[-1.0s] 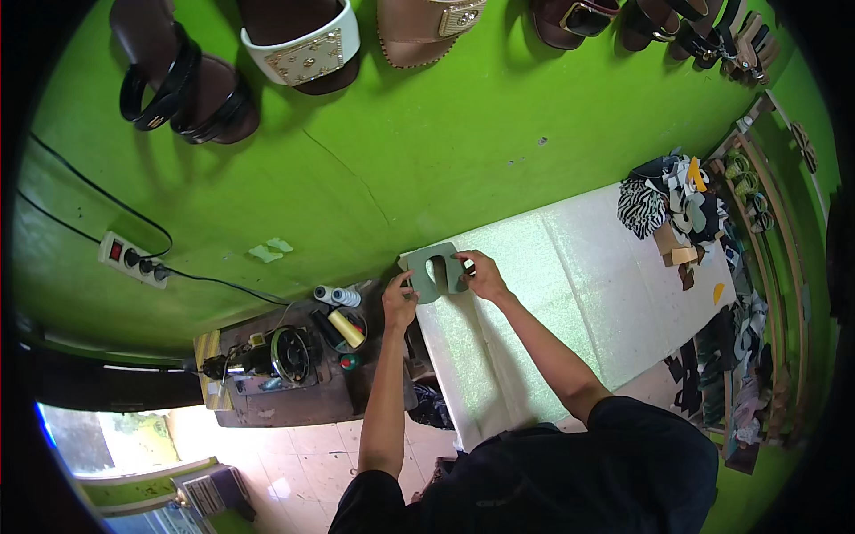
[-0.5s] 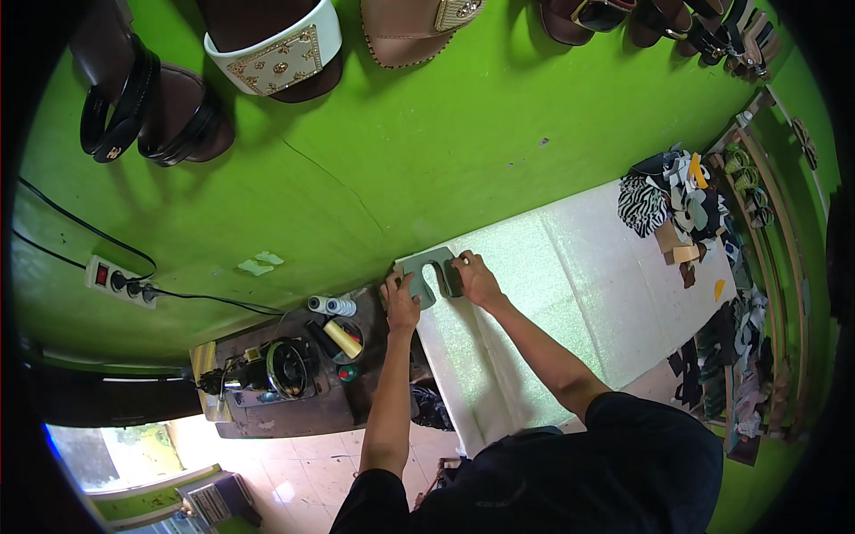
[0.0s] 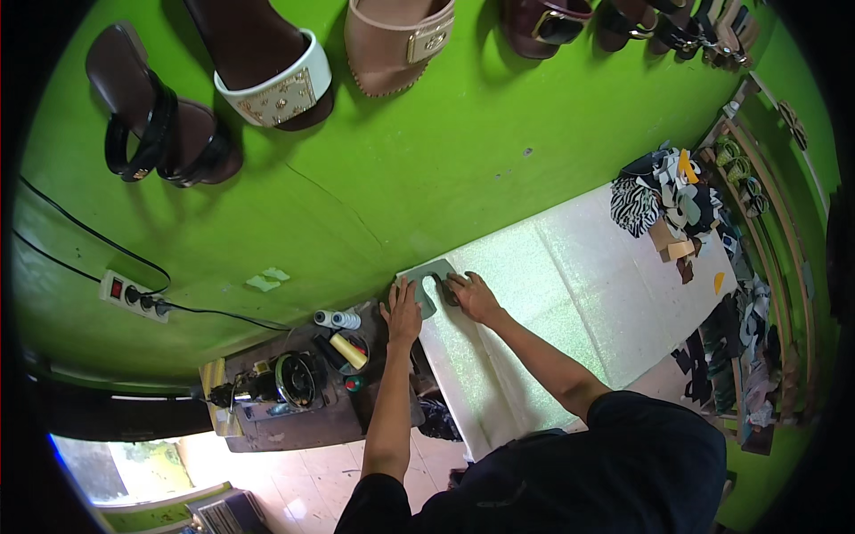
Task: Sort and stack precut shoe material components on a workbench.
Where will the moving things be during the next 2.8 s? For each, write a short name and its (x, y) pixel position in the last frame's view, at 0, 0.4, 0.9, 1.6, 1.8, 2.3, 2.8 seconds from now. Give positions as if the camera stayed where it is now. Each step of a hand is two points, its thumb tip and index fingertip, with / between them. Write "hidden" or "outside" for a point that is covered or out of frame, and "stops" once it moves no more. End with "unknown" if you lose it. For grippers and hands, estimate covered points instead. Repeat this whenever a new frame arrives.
left hand: (418, 310)/(412, 286) (427, 351)/(422, 334) (508, 371)/(505, 346) (682, 331)/(672, 314) (694, 318)/(684, 302) (694, 262)/(684, 252) (676, 231)/(668, 227)
right hand: (457, 297)/(446, 280) (480, 333)/(483, 307) (560, 363)/(566, 335) (705, 340)/(707, 321) (715, 327)/(716, 309) (714, 276)/(715, 260) (696, 234)/(694, 220)

